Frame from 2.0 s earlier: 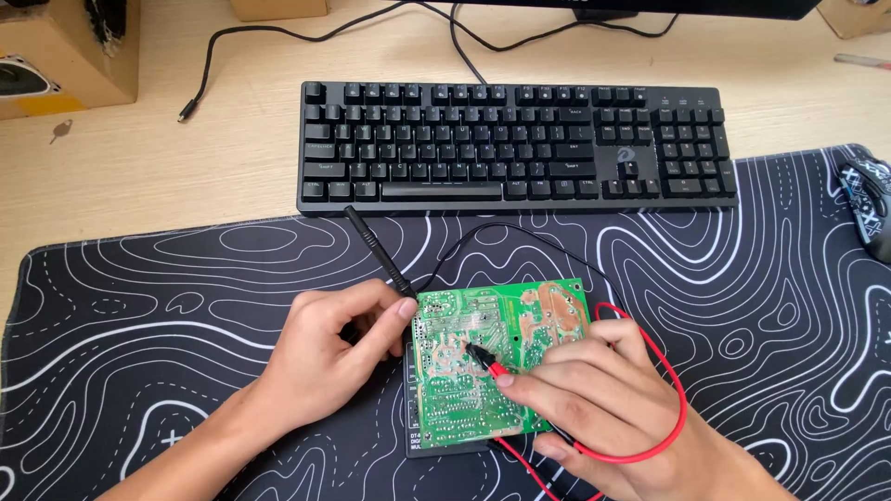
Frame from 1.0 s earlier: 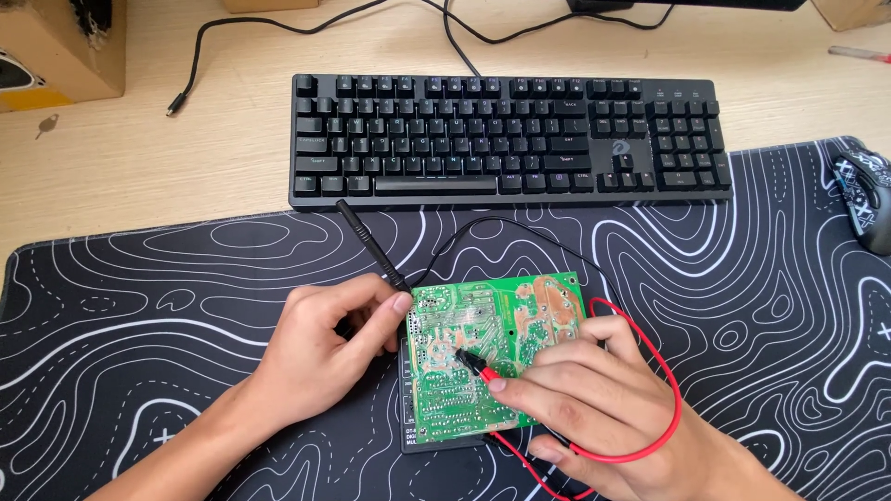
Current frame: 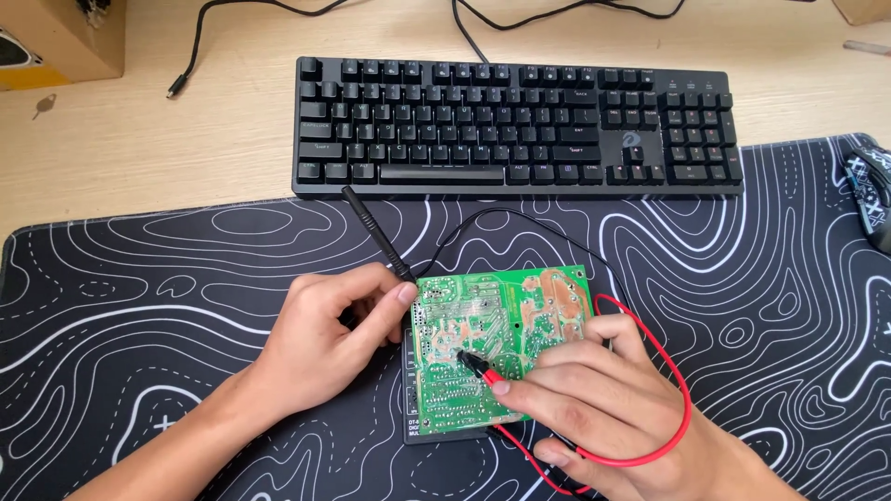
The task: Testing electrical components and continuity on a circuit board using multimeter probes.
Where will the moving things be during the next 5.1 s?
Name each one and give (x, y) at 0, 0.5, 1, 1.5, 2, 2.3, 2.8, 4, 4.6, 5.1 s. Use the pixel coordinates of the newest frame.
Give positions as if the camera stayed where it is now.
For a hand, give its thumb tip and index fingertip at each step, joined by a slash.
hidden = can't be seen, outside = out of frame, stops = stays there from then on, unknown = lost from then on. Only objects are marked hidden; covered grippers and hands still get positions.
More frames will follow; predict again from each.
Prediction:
red multimeter probe: (526, 402) (526, 411) (530, 415) (533, 418) (535, 420) (538, 420) (544, 423) (541, 425) stops
right hand: (542, 447)/(501, 390) (542, 456)/(499, 396) (542, 463)/(502, 404) (548, 467)/(504, 407) (550, 464)/(504, 408) (553, 465)/(508, 409) (560, 464)/(511, 409) (558, 467)/(510, 412) (550, 469)/(509, 419) (535, 452)/(512, 424)

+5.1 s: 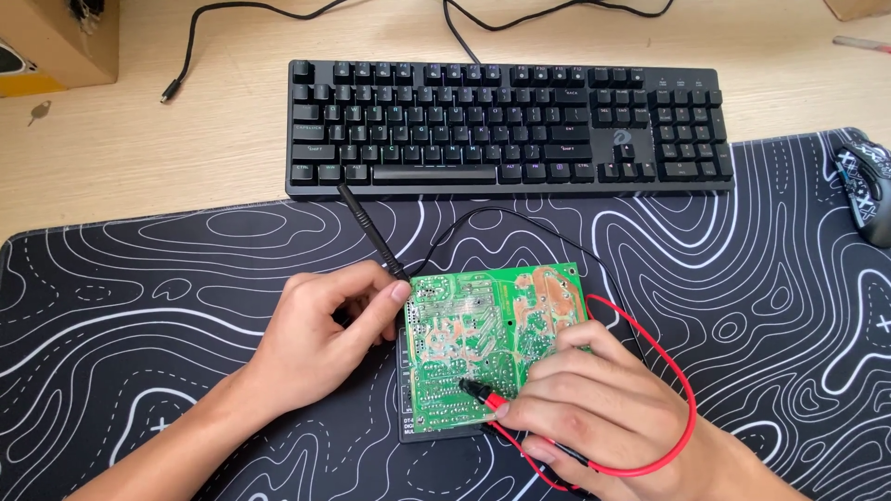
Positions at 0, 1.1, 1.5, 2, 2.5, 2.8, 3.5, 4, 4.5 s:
red multimeter probe: (532, 426) (560, 418) (570, 415) (581, 410) (574, 402) (568, 399) (566, 392) (575, 386) (580, 373)
right hand: (526, 448)/(503, 420) (556, 431)/(538, 414) (562, 426)/(545, 410) (574, 412)/(556, 405) (567, 404)/(549, 393) (562, 404)/(544, 389) (559, 396)/(541, 385) (568, 387)/(551, 378) (574, 377)/(557, 365)

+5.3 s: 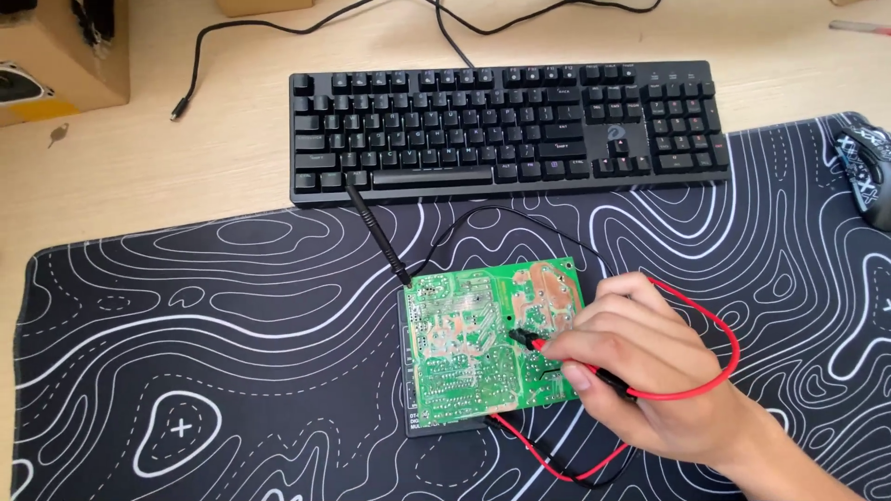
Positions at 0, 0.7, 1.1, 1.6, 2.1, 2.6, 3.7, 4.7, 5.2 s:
red multimeter probe: (574, 362) (576, 357) (572, 349) (565, 340) (556, 335) (551, 341) (541, 341) (537, 349) (530, 347)
left hand: (515, 374)/(407, 274) (418, 72)/(387, 29) (362, 185)/(331, 128) (303, 400)/(274, 337) outside/(222, 441) (362, 285)/(305, 199) (402, 306)/(371, 236) (403, 306)/(374, 241) (404, 307)/(375, 242)
right hand: (566, 368)/(549, 356) (570, 361)/(550, 348) (568, 355)/(550, 343) (562, 346)/(544, 334) (553, 344)/(534, 331) (549, 353)/(528, 334) (547, 358)/(522, 332) (542, 368)/(518, 344) (537, 366)/(510, 340)

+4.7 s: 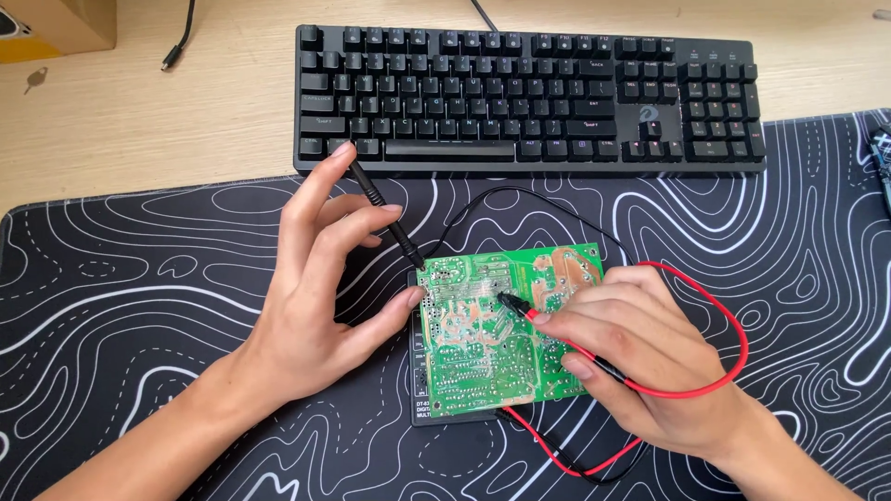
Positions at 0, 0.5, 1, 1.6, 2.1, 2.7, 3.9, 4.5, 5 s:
red multimeter probe: (565, 340) (559, 338) (546, 338) (542, 340) (544, 344) (549, 349) (556, 363) (644, 342) (665, 351)
right hand: (572, 360)/(544, 333) (566, 358)/(536, 328) (556, 357)/(520, 329) (549, 360)/(516, 332) (551, 363)/(517, 334) (556, 367)/(522, 343) (559, 381)/(522, 355) (647, 330)/(618, 340) (665, 336)/(641, 358)

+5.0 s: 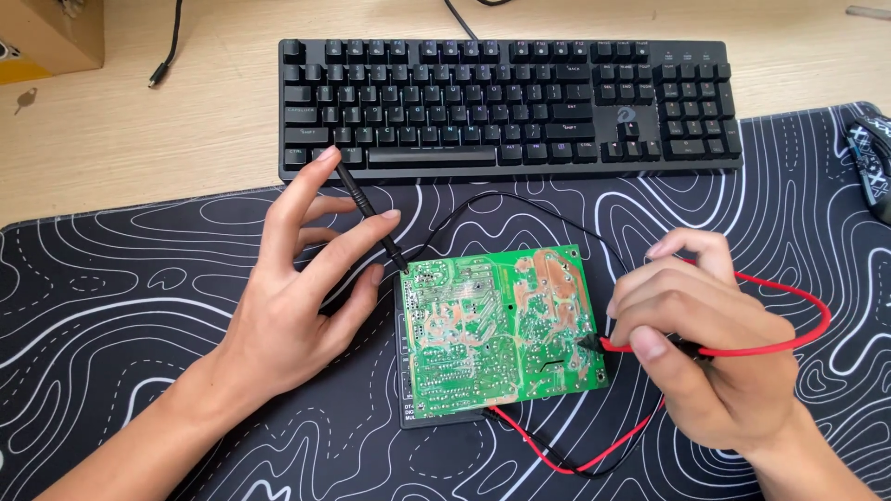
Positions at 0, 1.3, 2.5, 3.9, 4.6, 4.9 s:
black multimeter probe: (369, 216) (344, 248) (324, 258) (323, 285) (326, 281) (330, 288)
left hand: (372, 262)/(389, 221) (363, 260)/(333, 226) (321, 240)/(356, 245) (376, 284)/(400, 286) (379, 275)/(404, 274) (384, 280)/(405, 277)
right hand: (639, 330)/(619, 354) (634, 332)/(617, 361) (615, 337)/(604, 358) (621, 328)/(614, 352) stops

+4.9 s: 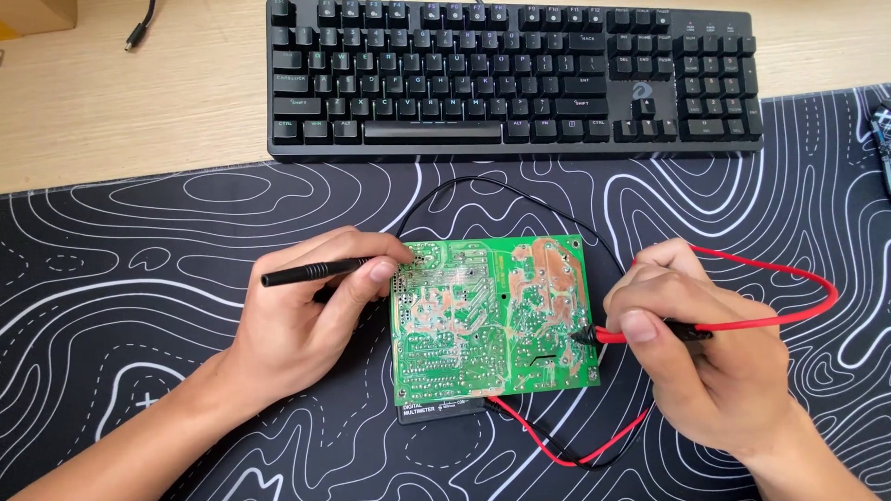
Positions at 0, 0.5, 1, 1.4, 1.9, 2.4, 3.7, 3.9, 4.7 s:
red multimeter probe: (640, 333) (638, 327) (636, 338) (633, 366) (628, 365) (630, 359) (648, 336) (650, 327) (656, 328)
black multimeter probe: (326, 270) (322, 267) (318, 266) (354, 306) (325, 253) (351, 278) (318, 240) (316, 244) (326, 241)
left hand: (385, 262)/(406, 259) (385, 258)/(407, 260) (379, 251)/(396, 271) (408, 282)/(420, 281) (385, 254)/(411, 266) (405, 274)/(417, 267) (380, 256)/(394, 262) (381, 258)/(387, 267) (384, 253)/(373, 279)
right hand: (636, 317)/(620, 336) (629, 312)/(611, 327) (629, 330)/(601, 336) (622, 360)/(603, 359) (608, 355)/(605, 359) (616, 343)/(617, 364) (633, 326)/(627, 340) (635, 314)/(628, 324) (645, 311)/(639, 321)

